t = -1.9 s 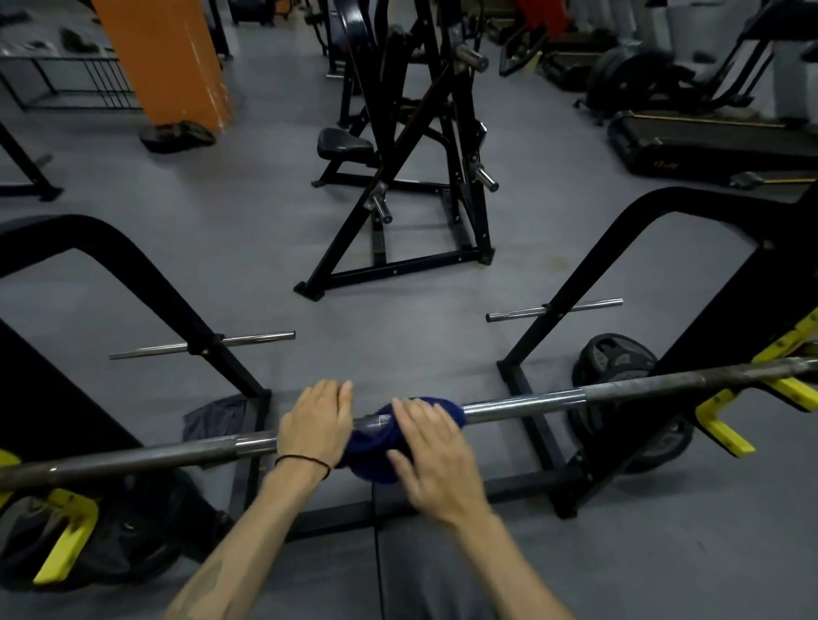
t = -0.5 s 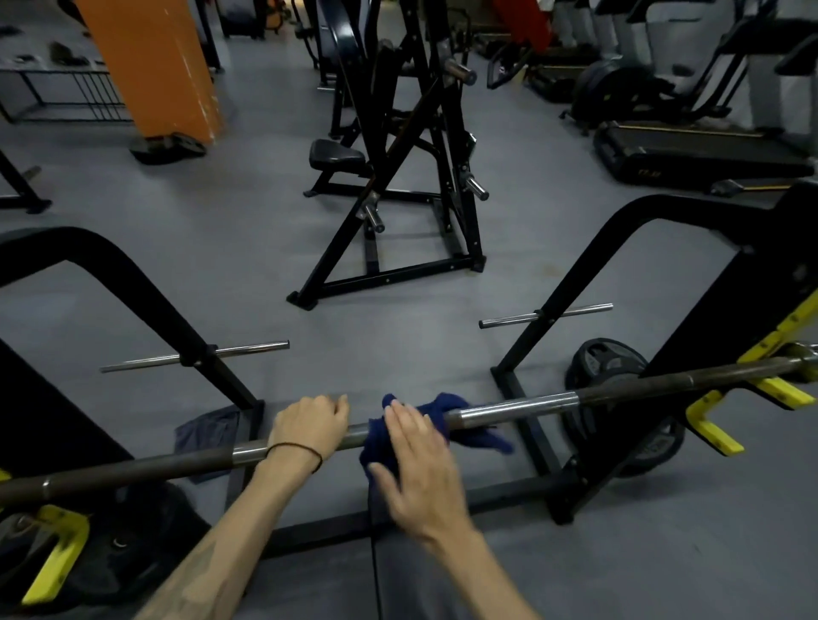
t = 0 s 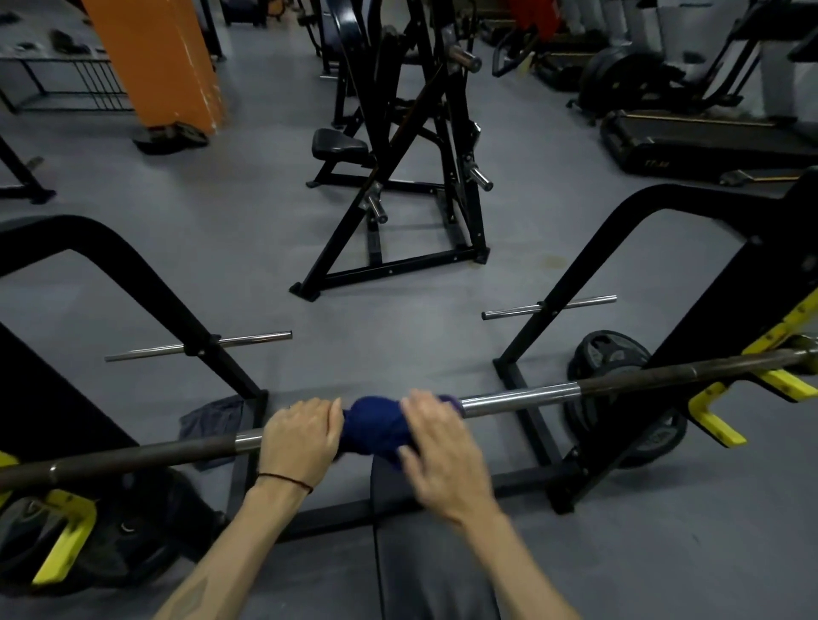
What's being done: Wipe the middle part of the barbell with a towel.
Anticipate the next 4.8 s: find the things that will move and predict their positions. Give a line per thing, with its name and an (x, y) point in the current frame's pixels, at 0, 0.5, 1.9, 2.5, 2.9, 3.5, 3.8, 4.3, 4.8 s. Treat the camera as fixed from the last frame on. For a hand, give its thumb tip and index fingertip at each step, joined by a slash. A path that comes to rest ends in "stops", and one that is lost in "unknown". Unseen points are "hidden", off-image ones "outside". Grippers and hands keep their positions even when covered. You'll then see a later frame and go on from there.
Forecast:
blue towel: (390, 426) (463, 406) (500, 395) (500, 395) (471, 402) (421, 417) (449, 404) (443, 398) (487, 385)
steel barbell: (362, 426) (368, 425) (381, 421) (378, 420) (380, 420) (384, 418) (384, 419) (379, 420) (394, 420)
left hand: (331, 410)/(323, 421) (342, 402)/(328, 429) (348, 394)/(338, 424) (374, 388)/(358, 424) (367, 389)/(358, 421) (369, 390)/(357, 423) (369, 391)/(354, 428) (367, 392)/(354, 430) (405, 390)/(396, 411)
right hand: (404, 442)/(414, 397) (484, 415)/(501, 382) (494, 406)/(519, 377) (420, 429)/(456, 386) (433, 367)/(442, 356) (443, 422)/(451, 387) (393, 424)/(416, 391) (406, 444)/(436, 391) (430, 434)/(454, 386)

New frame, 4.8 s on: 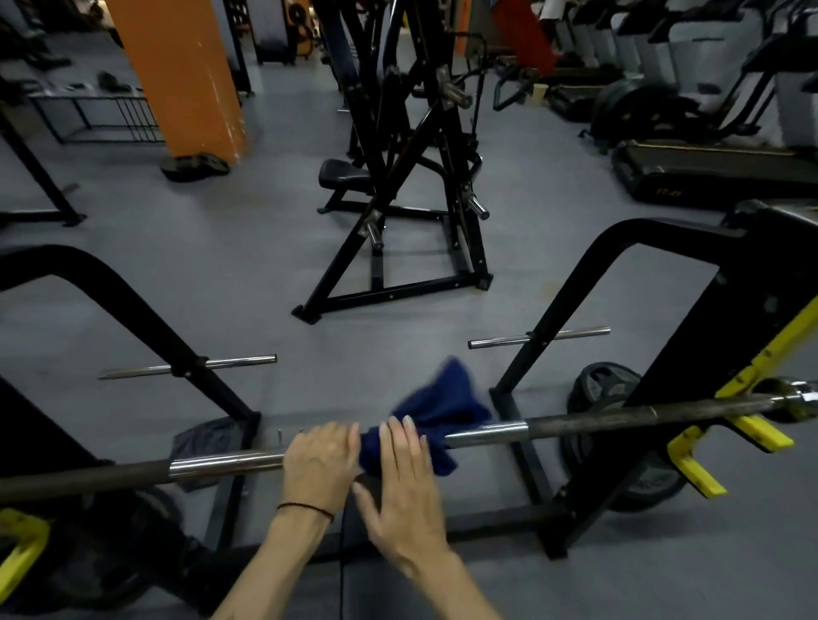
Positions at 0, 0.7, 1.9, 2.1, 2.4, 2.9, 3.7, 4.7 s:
blue towel: (426, 422) (464, 454) (456, 450) (445, 432) (477, 449) (510, 447) (491, 445) (518, 438)
left hand: (344, 423)/(338, 444) (363, 424)/(363, 415) (372, 419)/(361, 449) (370, 421)/(358, 449) (369, 420)/(352, 457) (370, 422)/(352, 456) (366, 432)/(348, 461) (364, 423)/(350, 457)
right hand: (361, 471)/(393, 421) (492, 445)/(506, 410) (470, 402)/(475, 397) (406, 437)/(409, 419) (469, 416)/(467, 429) (494, 418)/(492, 429) (503, 423)/(509, 422) (533, 415)/(540, 428)

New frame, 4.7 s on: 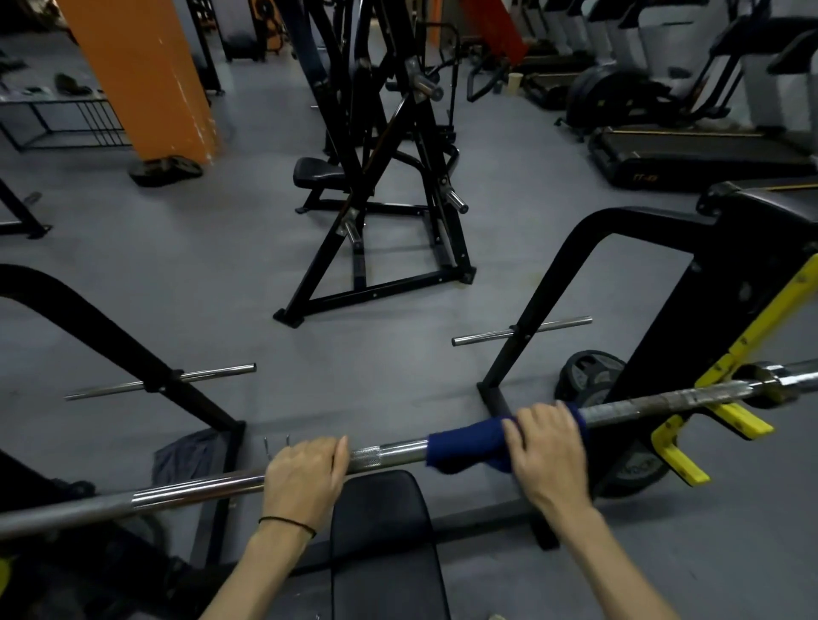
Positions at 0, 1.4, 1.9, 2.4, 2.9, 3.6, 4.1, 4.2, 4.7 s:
blue towel: (498, 441) (472, 459) (494, 446) (503, 451) (508, 444) (552, 436) (551, 435) (586, 425) (603, 422)
steel barbell: (320, 467) (330, 468) (340, 465) (359, 460) (341, 466) stops
left hand: (338, 437)/(326, 473) (369, 434)/(362, 457) (358, 421)/(347, 455) (388, 436)/(366, 427) (387, 446)/(371, 408) (393, 430)/(372, 468) (398, 432)/(373, 425) (401, 427)/(375, 410) (408, 431)/(387, 389)
right hand: (513, 417)/(520, 429) (406, 445)/(411, 441) (414, 440)/(420, 443) (413, 455)/(420, 443) (428, 451)/(429, 437) (552, 416)/(557, 416) (559, 422)/(561, 405) (553, 415)/(553, 412) (537, 414)/(535, 406)

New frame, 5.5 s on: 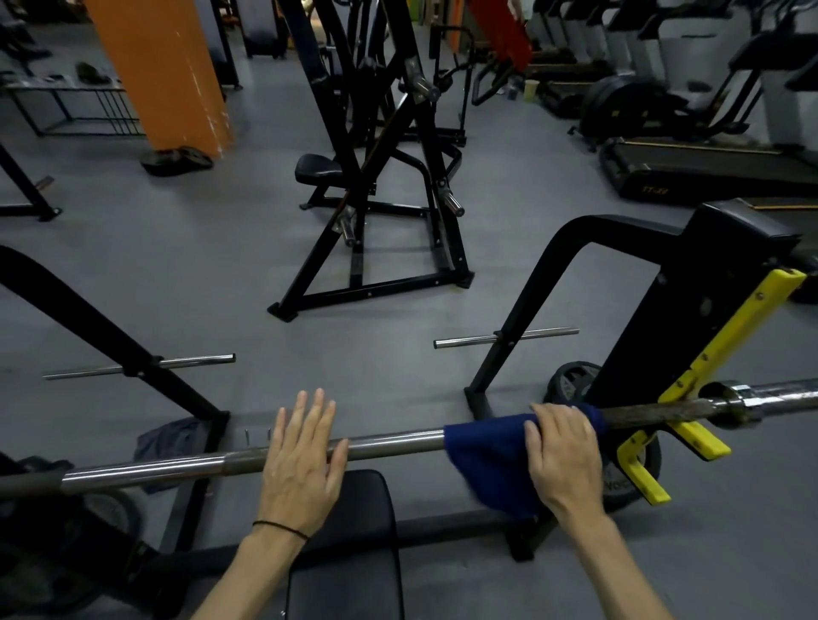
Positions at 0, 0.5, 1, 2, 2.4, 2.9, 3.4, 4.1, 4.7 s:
blue towel: (514, 454) (528, 448) (512, 439) (539, 436) (564, 428) (570, 431) (555, 437) (472, 438) (503, 432)
left hand: (344, 441)/(332, 404) (371, 429)/(351, 450) (361, 422)/(350, 446) (384, 424)/(368, 446) (388, 428)/(370, 450) (381, 424)/(372, 445) (382, 419)/(372, 434) (377, 419)/(362, 452) (375, 418)/(358, 455)
right hand: (531, 415)/(536, 411) (539, 407)/(542, 418) (521, 411)/(526, 419) (441, 417)/(448, 415) (496, 410)/(499, 417) (508, 399)/(510, 420) (472, 417)/(471, 418) (470, 431)/(474, 410) (523, 413)/(520, 410)

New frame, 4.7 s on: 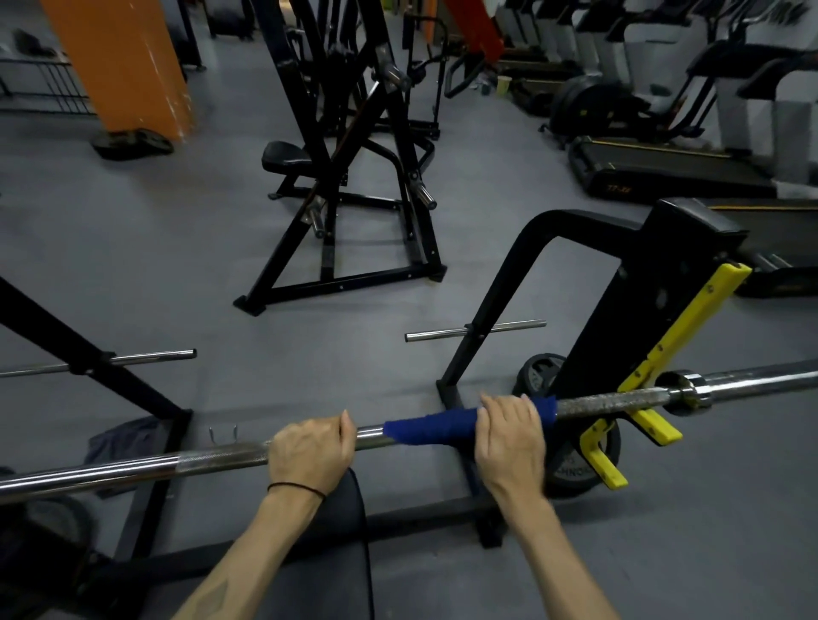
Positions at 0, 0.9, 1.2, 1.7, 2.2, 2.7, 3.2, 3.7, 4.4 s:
blue towel: (470, 424) (499, 425) (481, 432) (499, 429) (558, 420) (544, 416) (543, 427) (559, 418) (531, 418)
left hand: (340, 414)/(323, 453) (341, 408)/(326, 427) (347, 429)/(337, 457) (350, 429)/(335, 451) (350, 416)/(336, 451) (354, 408)/(332, 447) (354, 425)/(343, 447) (382, 401)/(363, 425) (433, 404)/(415, 415)
right hand: (489, 405)/(487, 402) (517, 408)/(516, 407) (405, 412)/(405, 435) (493, 401)/(487, 413) (498, 398)/(489, 407) (537, 394)/(530, 409) (556, 393)/(549, 409) (550, 393)/(538, 401) (499, 415)/(495, 395)

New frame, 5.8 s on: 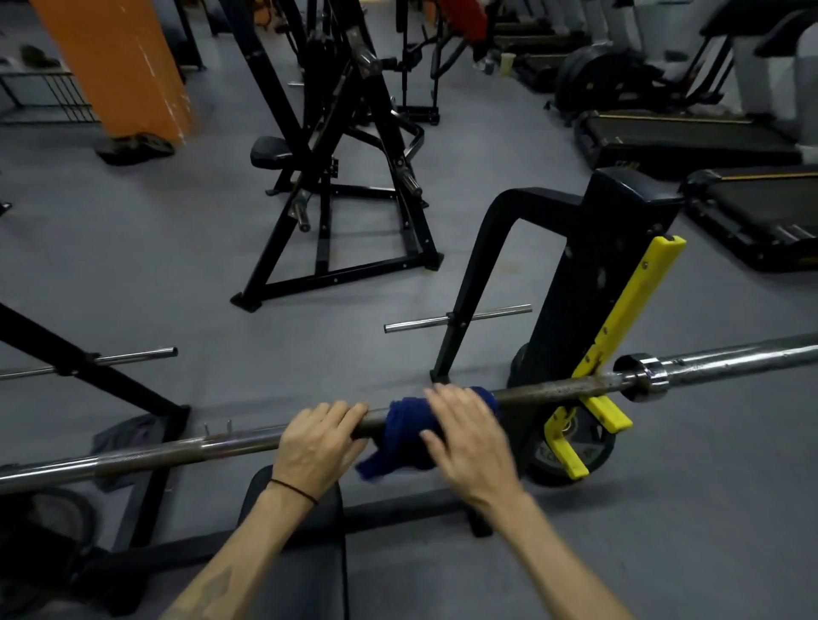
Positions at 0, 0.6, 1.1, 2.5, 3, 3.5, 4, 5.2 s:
blue towel: (426, 430) (492, 401) (511, 394) (553, 391) (551, 402) (497, 410) (549, 395) (548, 391)
steel barbell: (151, 456) (153, 454) (153, 453) (159, 454) (156, 456) (157, 450) (162, 449) (172, 444)
left hand: (364, 426)/(355, 409) (359, 437)/(353, 418) (372, 434)/(370, 364) (402, 420)/(370, 364) (401, 420)/(371, 367) (398, 419)/(372, 367) (465, 415)/(434, 410) (450, 412)/(424, 380)
right hand: (425, 426)/(431, 390) (512, 380)/(517, 380) (496, 389)/(509, 375) (476, 394)/(509, 367) (467, 412)/(502, 372) (494, 410)/(510, 367) (540, 388)/(560, 366) (521, 405)/(554, 368)

